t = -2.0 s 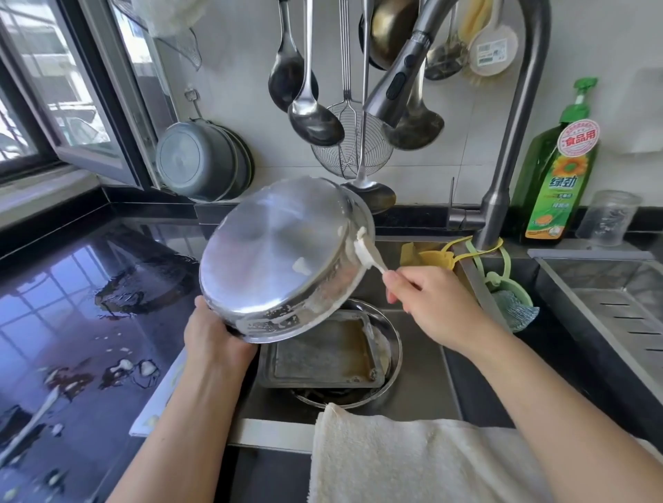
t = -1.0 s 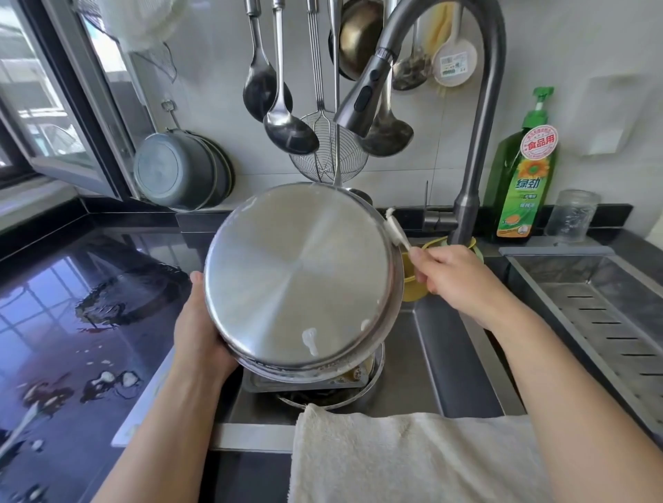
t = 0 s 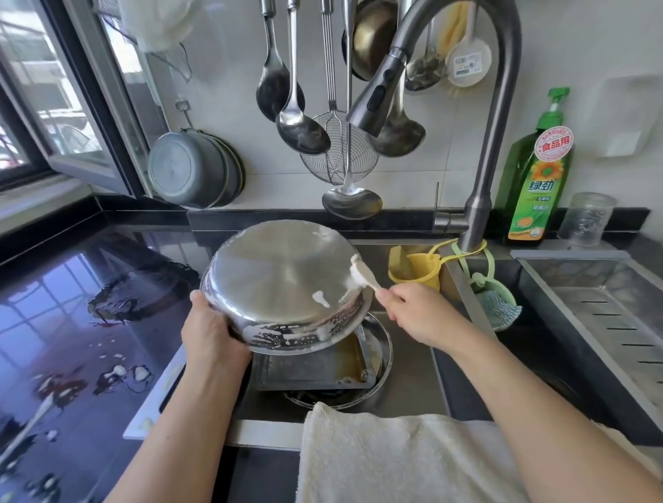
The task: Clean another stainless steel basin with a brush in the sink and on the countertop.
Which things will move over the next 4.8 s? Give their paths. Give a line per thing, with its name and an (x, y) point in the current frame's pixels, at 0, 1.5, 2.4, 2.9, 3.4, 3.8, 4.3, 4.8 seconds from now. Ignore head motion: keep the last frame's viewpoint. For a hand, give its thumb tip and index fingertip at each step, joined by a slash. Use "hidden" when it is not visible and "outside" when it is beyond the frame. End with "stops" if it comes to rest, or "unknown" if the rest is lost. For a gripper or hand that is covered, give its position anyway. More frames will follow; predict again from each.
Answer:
stainless steel basin: (287, 286) (102, 423) (75, 441) (96, 432) (90, 436) (97, 434) stops
small white brush: (368, 277) outside (5, 392) (54, 343) (73, 338) (47, 370) (104, 321) (102, 337)
left hand: (202, 287)/(225, 291) outside/(4, 410) outside/(13, 404) outside outside/(2, 391) outside/(2, 392) outside/(16, 390) outside
right hand: (371, 289)/(387, 321) (30, 442)/outside (33, 372)/outside (69, 340)/(48, 340) (90, 334)/(74, 337) (74, 359)/(51, 364) (117, 320)/(116, 317) (120, 335)/(100, 334)

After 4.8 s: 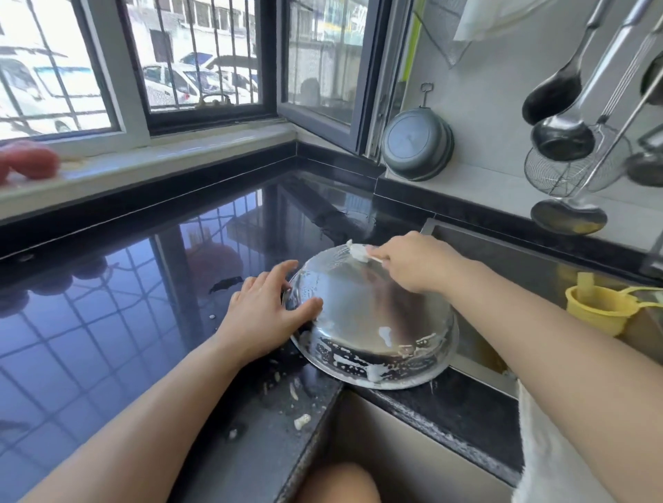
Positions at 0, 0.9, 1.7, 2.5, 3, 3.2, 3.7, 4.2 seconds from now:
small white brush: (366, 253) (353, 263) (346, 282) (361, 301) (388, 315) (374, 322) (378, 331) (420, 342)
left hand: (319, 296)/(301, 262) (286, 291)/(301, 263) (285, 305)/(295, 273) (286, 308)/(306, 259) (291, 311)/(321, 262) (292, 309)/(319, 263) (285, 304)/(319, 260) (288, 312)/(317, 260)
right hand: (384, 256)/(359, 250) (379, 267)/(353, 269) (365, 282)/(345, 281) (377, 310)/(359, 302) (412, 314)/(381, 308) (399, 324)/(372, 317) (403, 330)/(374, 322) (459, 359)/(415, 323)

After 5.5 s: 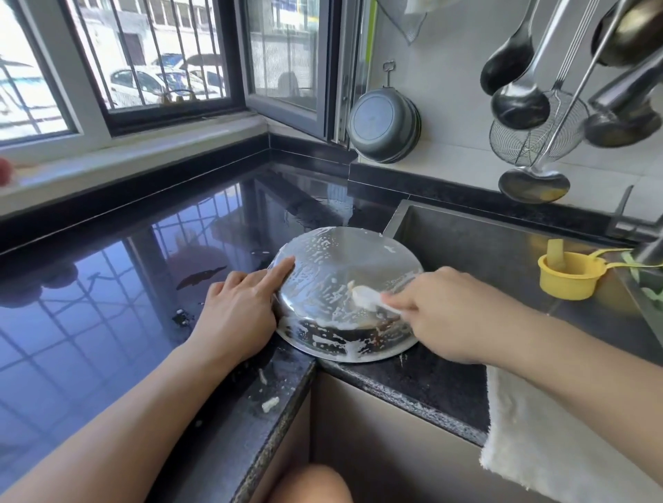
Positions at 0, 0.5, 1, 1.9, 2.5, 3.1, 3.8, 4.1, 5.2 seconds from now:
small white brush: (375, 299) (392, 267) (385, 254) (357, 230) (381, 232) (381, 230) (379, 236) (423, 255) (439, 286)
right hand: (415, 307)/(378, 293) (421, 276)/(398, 266) (411, 257)/(393, 252) (376, 234)/(368, 234) (403, 226)/(388, 234) (401, 234)/(383, 232) (399, 231)/(380, 230) (448, 253)/(424, 249) (484, 293)/(438, 282)

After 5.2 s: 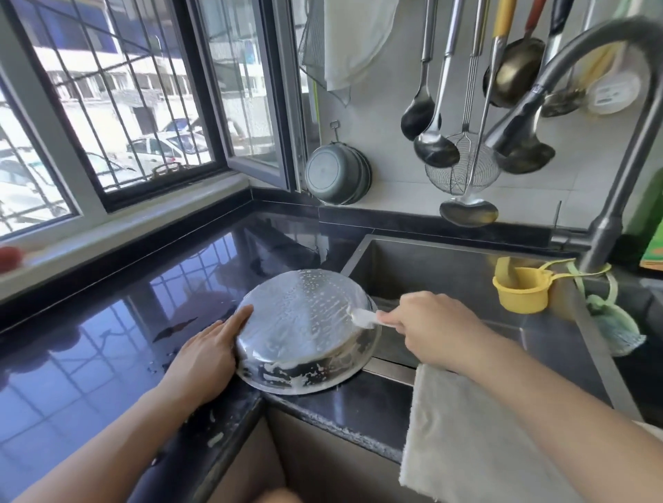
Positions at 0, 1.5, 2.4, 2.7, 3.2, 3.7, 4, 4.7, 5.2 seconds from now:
stainless steel basin: (306, 331) (296, 227) (235, 323) (230, 325) stops
small white brush: (371, 317) (438, 287) (279, 299) (188, 360) (178, 334) (193, 317) (227, 295) (240, 291) (182, 351)
left hand: (227, 340)/(249, 299) (236, 218)/(244, 213) (150, 341)/(144, 354) (145, 336)/(142, 354) (148, 335)/(140, 353) stops
right hand: (409, 320)/(371, 313) (451, 310)/(438, 301) (296, 299)/(271, 289) (212, 353)/(183, 355) (196, 330)/(179, 333) (210, 317)/(201, 313) (242, 297)/(232, 295) (253, 292)/(255, 289) (207, 345)/(182, 348)

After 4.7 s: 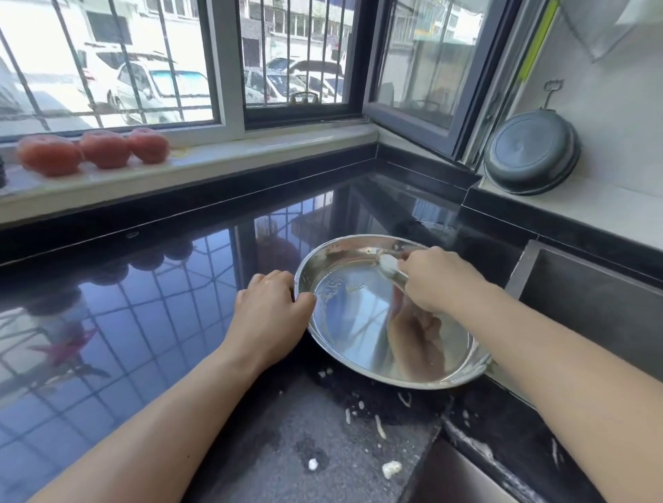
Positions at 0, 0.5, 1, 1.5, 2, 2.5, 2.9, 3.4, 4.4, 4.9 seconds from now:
small white brush: (395, 265) (330, 319) (329, 310) (336, 304) (372, 277) (341, 325) (347, 321) (389, 307) (389, 362) (374, 353)
right hand: (416, 274)/(409, 268) (363, 323)/(329, 315) (356, 312)/(325, 303) (366, 306)/(335, 299) (397, 276)/(366, 270) (387, 326)/(341, 319) (389, 323)/(349, 316) (410, 307)/(382, 306) (418, 346)/(397, 351) (402, 345)/(381, 344)

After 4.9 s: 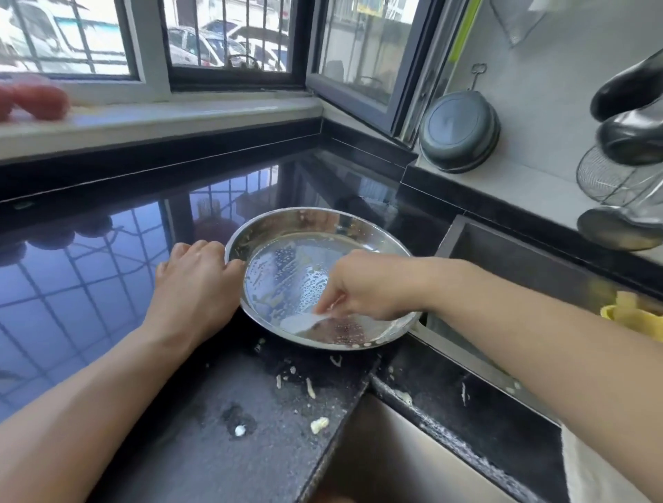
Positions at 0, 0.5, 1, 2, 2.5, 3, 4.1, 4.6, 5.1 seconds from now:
stainless steel basin: (323, 278) (324, 273) (312, 264) (322, 277) stops
small white brush: (308, 320) (381, 278) (363, 288) (392, 305) (395, 295) (394, 274) (344, 267) (354, 260) (365, 245)
left hand: (224, 256)/(215, 279) (225, 257)/(218, 277) (232, 264)/(229, 223) (316, 336)/(278, 339) (329, 340)/(298, 334) (330, 339)/(314, 333) (329, 339)/(322, 333) (329, 338)/(311, 333) (329, 337)/(311, 332)
right hand: (335, 311)/(316, 311) (418, 272)/(406, 287) (403, 281)/(389, 295) (432, 316)/(430, 326) (427, 291)/(424, 301) (411, 288)/(418, 290) (364, 282)/(375, 285) (375, 279)/(370, 278) (378, 265)/(370, 256)

